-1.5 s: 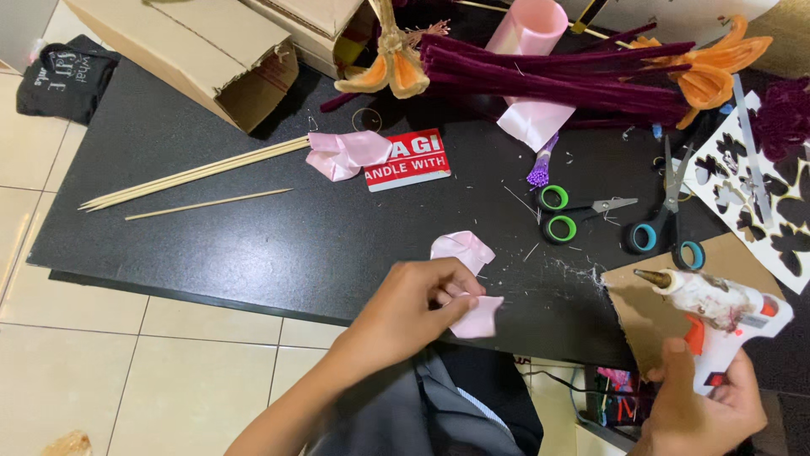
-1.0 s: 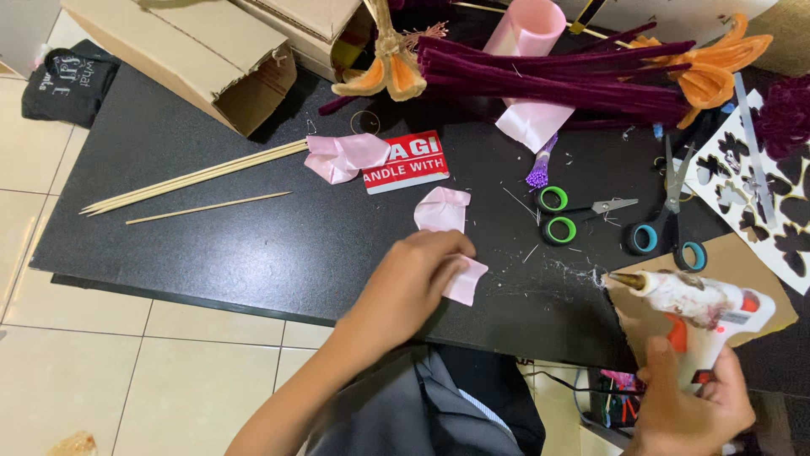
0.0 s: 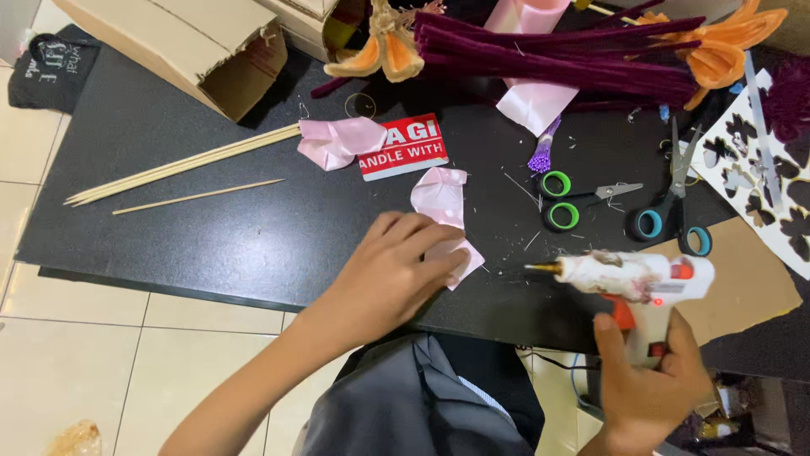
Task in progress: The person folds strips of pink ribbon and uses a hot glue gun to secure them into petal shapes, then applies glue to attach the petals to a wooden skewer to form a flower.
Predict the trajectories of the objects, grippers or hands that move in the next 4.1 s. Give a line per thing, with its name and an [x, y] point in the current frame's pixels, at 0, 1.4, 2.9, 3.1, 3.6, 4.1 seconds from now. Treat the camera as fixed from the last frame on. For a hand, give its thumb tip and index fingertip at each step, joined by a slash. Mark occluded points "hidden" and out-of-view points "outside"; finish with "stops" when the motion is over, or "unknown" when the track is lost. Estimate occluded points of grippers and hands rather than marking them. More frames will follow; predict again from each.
white hot glue gun: [639, 286] [576, 285] [596, 272] [598, 269] [590, 277] [594, 275]
right hand: [605, 314]/[638, 308] [567, 321]/[610, 300] [581, 309]/[616, 296] [582, 303]/[607, 300] [579, 310]/[606, 304] [579, 312]/[619, 296]

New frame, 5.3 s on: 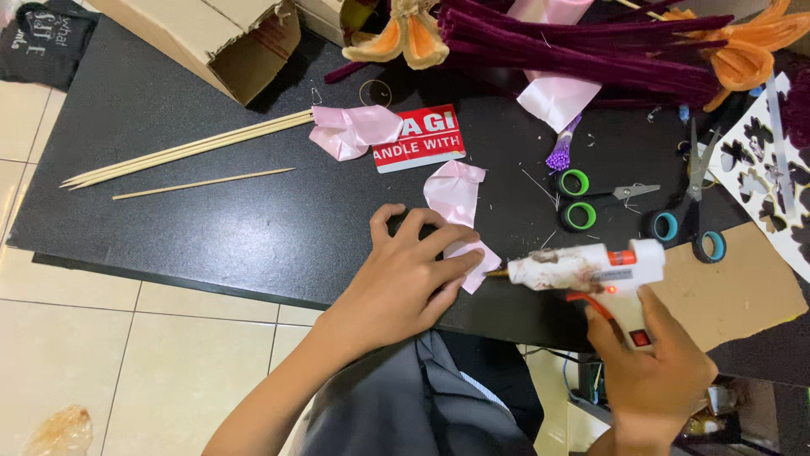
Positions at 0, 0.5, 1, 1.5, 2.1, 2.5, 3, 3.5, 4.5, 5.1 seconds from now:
white hot glue gun: [605, 275] [611, 267] [589, 282] [615, 265] [612, 266] [617, 264] [675, 267] [766, 324] [731, 300] [743, 308]
single wooden skewer: [204, 184] [204, 184] [204, 184] [204, 184] [204, 184] [204, 184] [204, 184] [204, 184] [249, 185] [450, 312]
left hand: [461, 274]/[478, 264] [460, 275]/[476, 265] [458, 276]/[475, 266] [459, 273]/[475, 265] [459, 274]/[473, 264] [459, 273]/[476, 265] [467, 274]/[481, 264] [267, 194]/[275, 158] [281, 181]/[289, 182] [502, 310]/[495, 335]
right hand: [591, 312]/[628, 294] [597, 307]/[639, 285] [581, 316]/[611, 297] [602, 304]/[643, 286] [604, 311]/[653, 288] [603, 304]/[647, 286] [642, 303]/[675, 275] [751, 345]/[764, 322] [699, 320]/[747, 327] [527, 320]/[519, 312]

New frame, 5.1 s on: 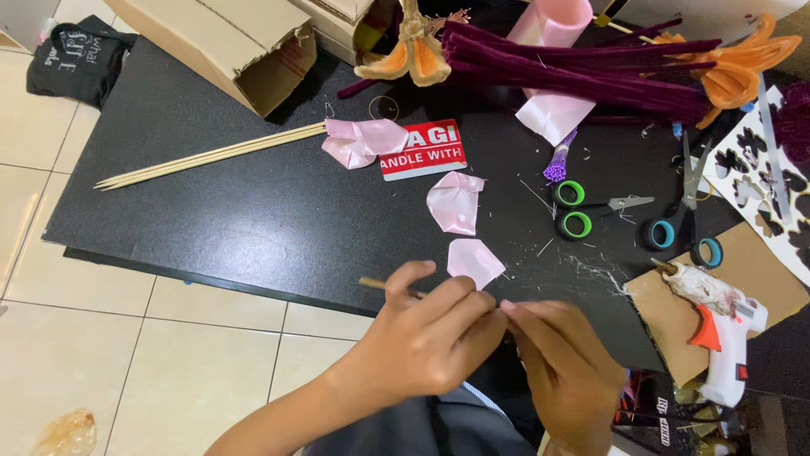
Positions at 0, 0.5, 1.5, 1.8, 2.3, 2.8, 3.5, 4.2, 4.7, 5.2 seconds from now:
single wooden skewer: [437, 299] [549, 301] [533, 301] [534, 301] [529, 300] [535, 303] [532, 295] [534, 281] [529, 275] [530, 283]
left hand: [489, 305]/[483, 329] [453, 281]/[461, 268] [461, 278]/[456, 288] [463, 282]/[454, 299] [461, 288]/[457, 286] [463, 278]/[463, 284] [469, 277]/[465, 278] [456, 278]/[463, 280] [473, 278]/[465, 278] [478, 281]/[465, 276]
right hand: [516, 319]/[508, 311] [575, 318]/[565, 309] [585, 331]/[561, 308] [581, 334]/[559, 307] [487, 309]/[479, 294] [487, 297]/[483, 289] [491, 289]/[482, 284] [494, 288]/[489, 284] [487, 285]/[487, 276] [495, 288]/[490, 285]

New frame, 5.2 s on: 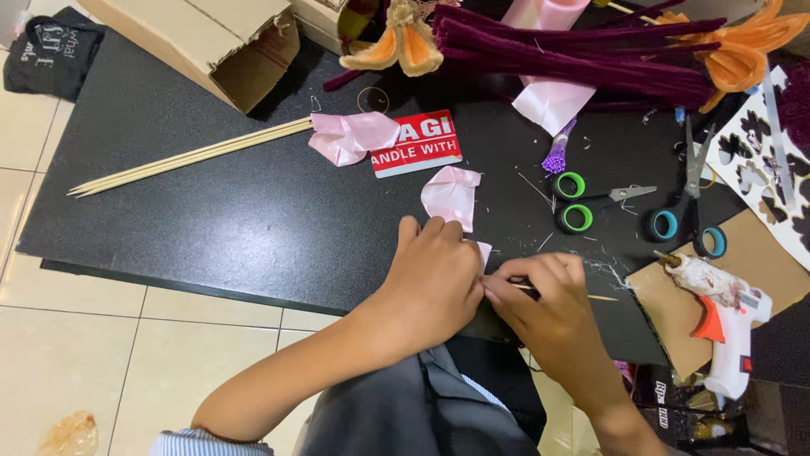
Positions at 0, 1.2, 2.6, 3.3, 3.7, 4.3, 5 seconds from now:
single wooden skewer: [530, 288] [532, 289] [535, 278] [534, 276] [536, 279] [533, 272] [531, 268]
left hand: [475, 280]/[463, 275] [461, 269]/[460, 275] [477, 268]/[465, 276] [467, 258]/[466, 265] [472, 254]/[470, 261] [479, 259]/[469, 263] [467, 260]/[462, 265]
right hand: [493, 288]/[488, 286] [490, 284]/[485, 274] [492, 277]/[489, 270] [493, 276]/[489, 265] [494, 278]/[490, 272] [500, 279]/[493, 256] [489, 260]/[480, 259]

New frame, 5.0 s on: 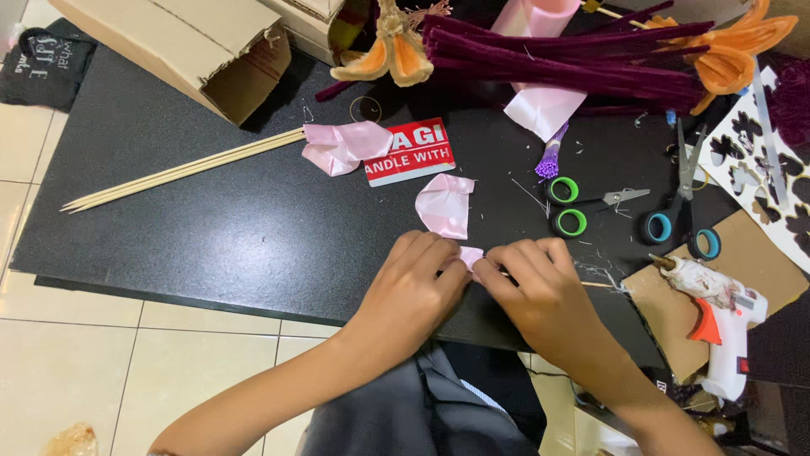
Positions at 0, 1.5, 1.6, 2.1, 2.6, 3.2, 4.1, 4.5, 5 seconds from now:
pink ribbon petal: [470, 257] [476, 250] [477, 249] [477, 245] [478, 240] [480, 240] [476, 237] [472, 235] [464, 241]
single wooden skewer: [525, 275] [530, 275] [531, 272] [531, 269] [517, 266] [529, 265] [530, 262] [529, 252] [528, 254]
left hand: [462, 268]/[457, 273] [465, 254]/[465, 263] [466, 250]/[470, 257] [466, 253]/[461, 263] [455, 243]/[457, 250] [461, 241]/[458, 246] [460, 243]/[466, 250] [460, 247]/[467, 244] [445, 249]/[454, 251]
right hand: [484, 268]/[474, 267] [484, 267]/[476, 261] [485, 267]/[481, 265] [487, 261]/[485, 263] [484, 263]/[482, 250] [483, 256]/[483, 249] [486, 249]/[485, 249] [492, 240]/[486, 244] [488, 244]/[478, 249]

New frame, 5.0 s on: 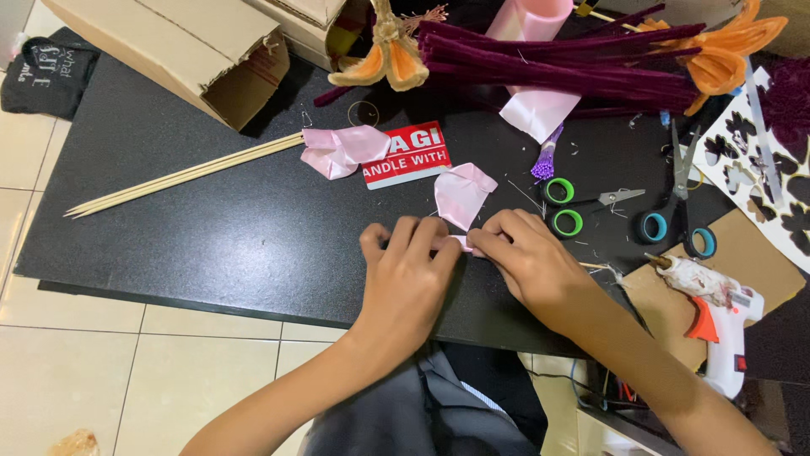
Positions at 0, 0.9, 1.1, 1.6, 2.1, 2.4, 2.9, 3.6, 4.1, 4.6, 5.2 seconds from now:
white hot glue gun: [721, 304] [721, 304] [721, 304] [721, 304] [721, 304] [721, 304] [721, 304] [721, 304] [718, 306] [751, 311] [674, 332]
pink ribbon petal: [461, 243] [450, 241] [452, 248] [459, 255] [457, 256] [458, 257] [451, 253] [453, 244] [442, 235] [452, 231] [514, 266]
single wooden skewer: [524, 255] [513, 282] [513, 288] [517, 293] [515, 298] [518, 302] [504, 294] [511, 287] [505, 300] [486, 317] [459, 349]
left hand: [442, 251]/[451, 252] [465, 269]/[428, 217] [466, 263]/[458, 232] [477, 274]/[479, 265] [477, 268]/[478, 265] [477, 270]/[476, 264] [474, 263]/[467, 262] [470, 265]/[461, 251] [458, 257]/[449, 242] [461, 259]/[450, 240] [496, 293]/[495, 283]
right hand: [485, 245]/[475, 251] [478, 262]/[490, 271] [477, 272]/[485, 281] [495, 276]/[488, 267] [494, 280]/[487, 277] [492, 288]/[488, 275] [500, 277]/[482, 268] [490, 269]/[490, 247] [681, 334]/[725, 352] [702, 336]/[734, 359] [631, 347]/[696, 322]

